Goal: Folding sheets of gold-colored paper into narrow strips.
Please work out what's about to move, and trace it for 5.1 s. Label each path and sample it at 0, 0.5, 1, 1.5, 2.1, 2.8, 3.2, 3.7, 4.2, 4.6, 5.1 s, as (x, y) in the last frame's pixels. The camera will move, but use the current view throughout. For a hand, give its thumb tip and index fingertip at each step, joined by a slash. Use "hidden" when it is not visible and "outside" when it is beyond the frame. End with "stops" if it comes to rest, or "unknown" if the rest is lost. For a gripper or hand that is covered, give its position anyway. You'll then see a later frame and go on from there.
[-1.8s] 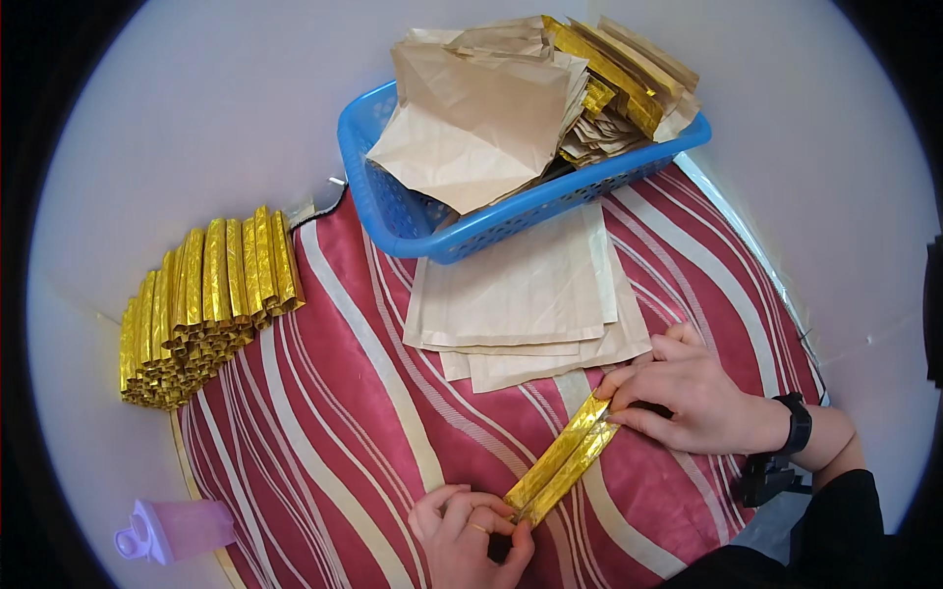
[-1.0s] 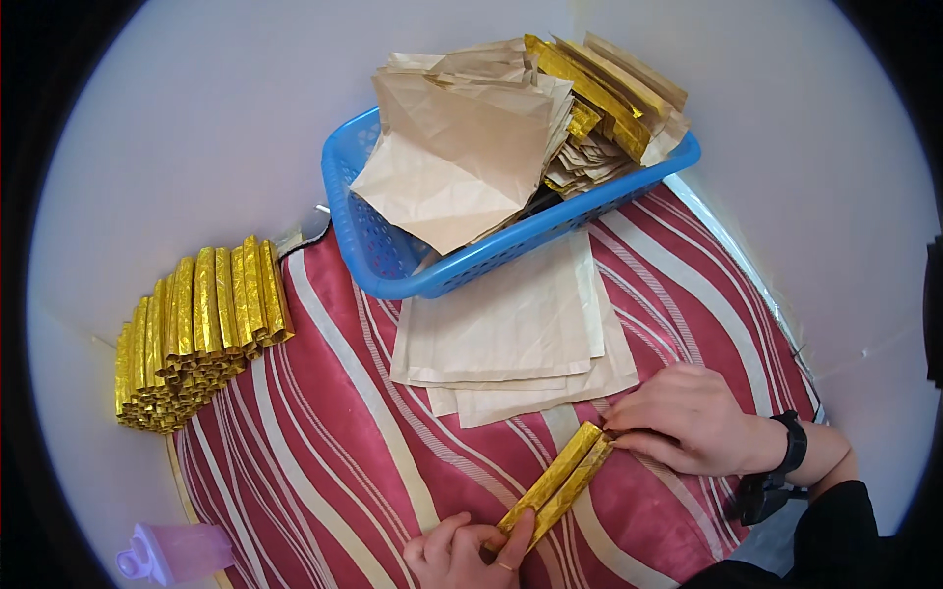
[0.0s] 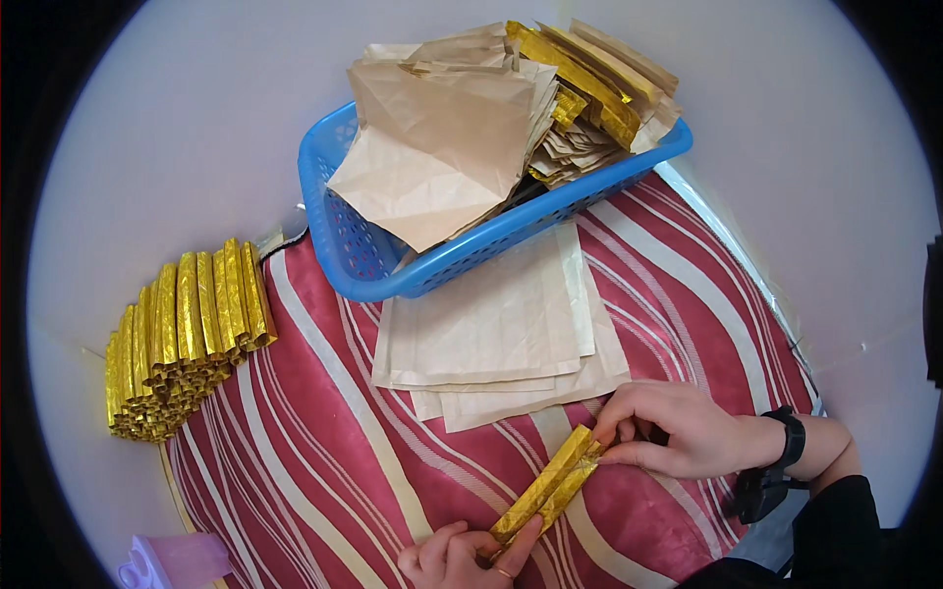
folded gold paper strip: (548, 489) (550, 488) (545, 493) (545, 496) (542, 498) (542, 509) (541, 506) (550, 511) (530, 493) (524, 497) (524, 487)
left hand: (494, 562)/(528, 529) (490, 569)/(533, 529) (499, 565)/(520, 532) (491, 568)/(507, 539) (511, 568)/(497, 543) (490, 554)/(487, 541) (483, 541)/(474, 525) (490, 551)/(486, 538) (492, 542)/(492, 533) (483, 527)/(497, 500) (466, 527)/(524, 505)
right hand: (609, 462)/(598, 434) (608, 457)/(596, 431) (612, 476)/(577, 462) (613, 481)/(572, 465) (606, 514)/(556, 470) (604, 485)/(589, 472) (593, 473)/(587, 448) (617, 479)/(607, 470) (601, 477)/(558, 481) (594, 514)/(548, 490) (581, 511)/(538, 486)

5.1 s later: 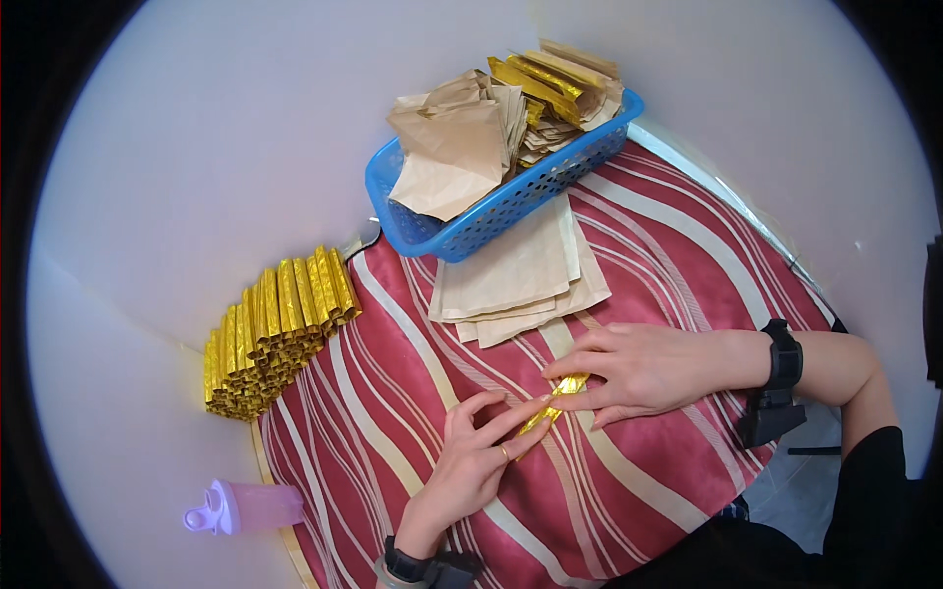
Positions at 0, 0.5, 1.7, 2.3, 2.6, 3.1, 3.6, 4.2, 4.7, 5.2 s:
folded gold paper strip: (551, 408) (554, 400) (547, 393) (555, 387) (558, 379) (542, 400) (544, 405) (546, 378) (553, 405) (549, 429)
left hand: (508, 453)/(553, 427) (489, 467)/(545, 426) (488, 473)/(531, 424) (482, 479)/(520, 434) (477, 475)/(524, 435) (472, 476)/(518, 437) (514, 459)/(525, 430) (516, 413)/(511, 400) (542, 412)/(545, 400) (539, 417)/(546, 400)
right hand: (600, 429)/(559, 401) (609, 424)/(559, 378) (605, 438)/(561, 358) (612, 423)/(574, 333) (574, 503)/(526, 408) (610, 442)/(571, 356) (618, 449)/(576, 355) (571, 363)/(557, 346) (557, 398)/(547, 380) (567, 411)/(562, 394)

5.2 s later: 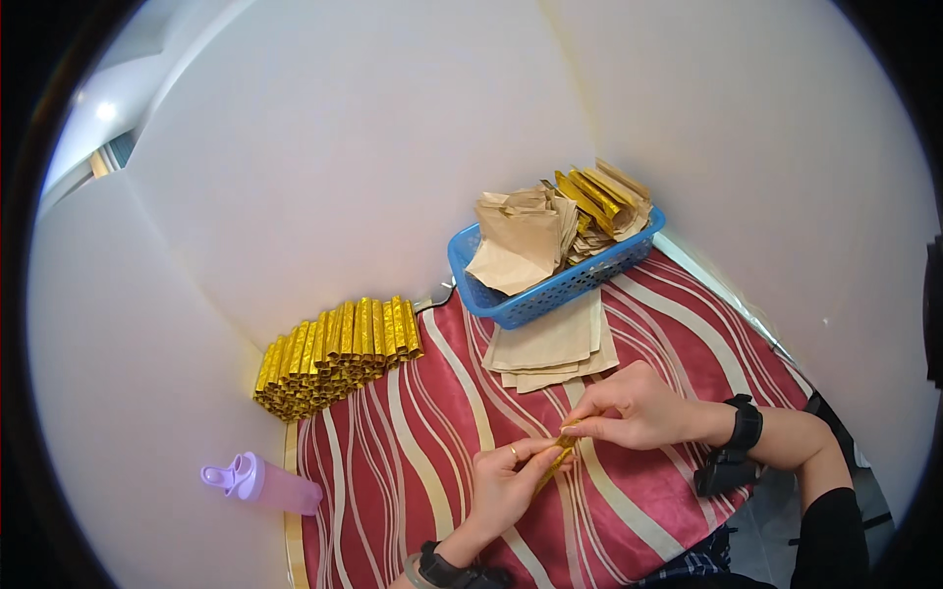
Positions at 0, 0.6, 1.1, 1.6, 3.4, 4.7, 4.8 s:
folded gold paper strip: (558, 455) (564, 473) (566, 455) (573, 407) (577, 475) (586, 493) (586, 493)
left hand: (553, 449)/(560, 438) (570, 447)/(580, 443) (572, 451)/(581, 453) (539, 447)/(535, 443) (546, 434)/(541, 411) (548, 457)/(556, 448) (548, 456)/(556, 449)
right hand: (574, 437)/(572, 426) (570, 441)/(563, 437) (572, 416)/(567, 416) (587, 365)/(584, 370) (574, 439)/(560, 413) (581, 447)/(563, 434) (581, 447)/(562, 434)

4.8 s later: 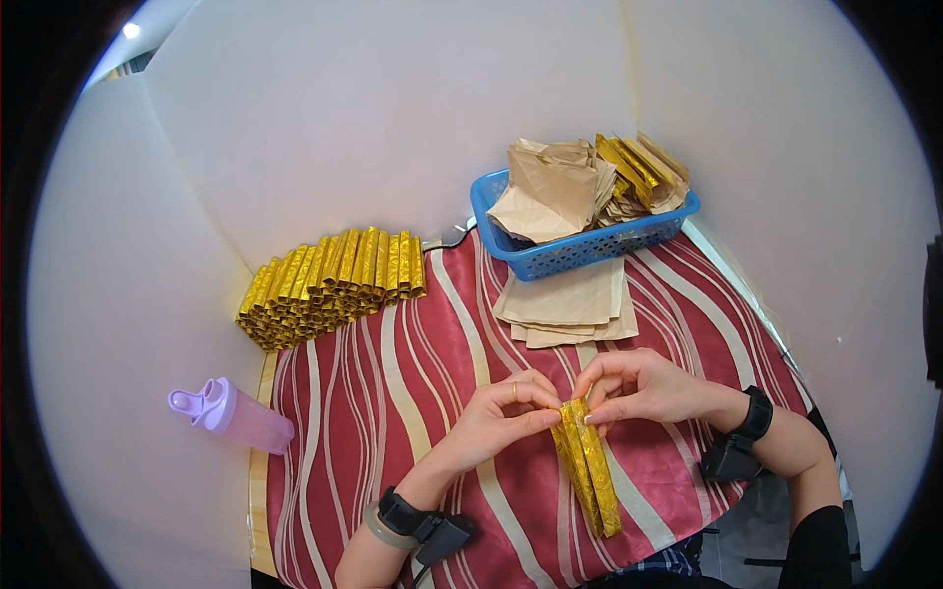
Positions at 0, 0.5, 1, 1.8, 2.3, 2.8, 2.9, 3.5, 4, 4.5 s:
folded gold paper strip: (588, 467) (575, 474) (565, 482) (549, 494) (537, 363) (539, 331) (539, 331) (539, 332) (535, 345) (539, 349)
left hand: (554, 421)/(562, 414) (559, 421)/(558, 415) (564, 421)/(560, 418) (574, 429)/(565, 426) (462, 348)/(466, 344) (468, 348)/(464, 340) (467, 348)/(463, 339) (464, 350)/(458, 341) stops
right hand: (590, 416)/(572, 399) (587, 419)/(570, 407) (586, 419)/(573, 420) (588, 430)/(575, 433) (609, 351)/(605, 357) (608, 334)/(604, 340) (609, 330)/(604, 339) (608, 327)/(603, 339) (600, 348)/(592, 356) (604, 343)/(597, 354)

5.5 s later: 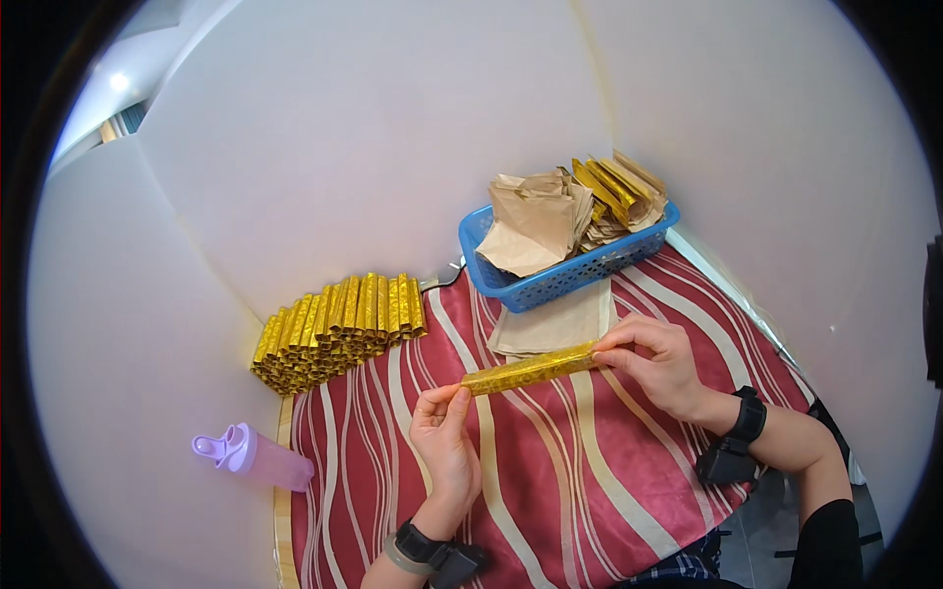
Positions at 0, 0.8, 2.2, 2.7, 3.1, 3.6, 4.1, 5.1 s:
folded gold paper strip: (530, 370) (537, 382) (565, 500) (566, 503) (574, 505) (574, 510) (569, 512) (574, 518)
left hand: (461, 392)/(453, 387) (466, 388)/(460, 380) (550, 434)/(554, 426) (555, 438)/(562, 428) (555, 439)/(562, 429) (560, 444)/(565, 438) (563, 447)/(565, 439) (568, 453)/(571, 447)
right hand: (600, 359)/(594, 348) (604, 356)/(594, 350) (582, 439)/(579, 438) (581, 443)/(579, 442) (585, 442)/(577, 439) (584, 448)/(584, 447) (585, 452)/(586, 452) (585, 458)/(591, 452)

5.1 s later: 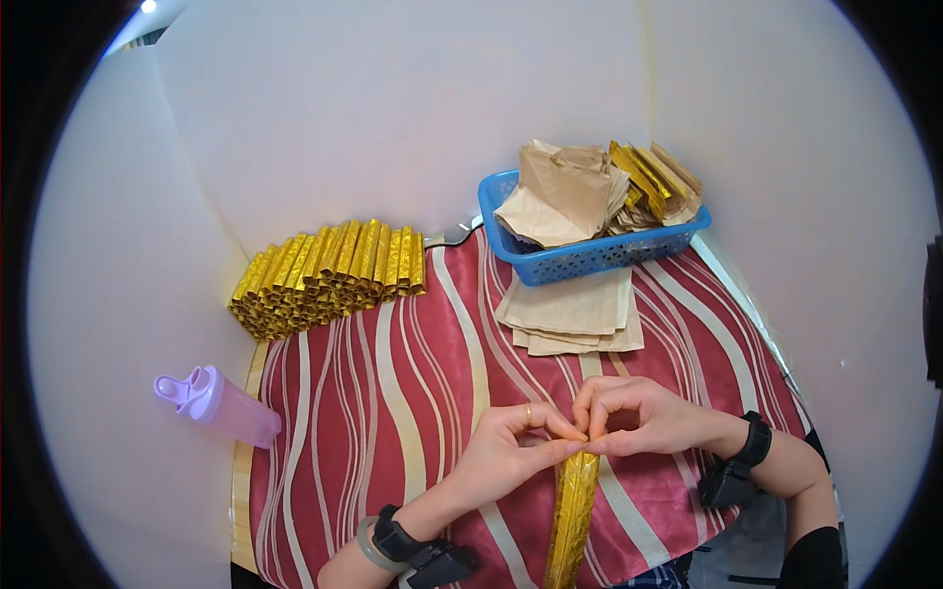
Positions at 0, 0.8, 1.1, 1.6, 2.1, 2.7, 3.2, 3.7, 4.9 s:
folded gold paper strip: (572, 518) (561, 410) (558, 405) (557, 406) (560, 392) (570, 350) (566, 353) (567, 356) (425, 276)
left hand: (574, 446)/(577, 440) (562, 423)/(555, 401) (557, 423)/(551, 404) (553, 423)/(552, 410) (542, 417)/(542, 396) (508, 388)/(505, 372) (509, 391)/(509, 374) (497, 370)/(504, 354) (385, 314)/(388, 299)
right hand: (592, 455)/(598, 449) (594, 398)/(586, 375) (594, 399)/(587, 384) (593, 399)/(588, 387) (601, 388)/(595, 377) (637, 340)/(635, 333) (636, 337)/(630, 326) (629, 338)/(620, 311) (642, 314)/(622, 319)

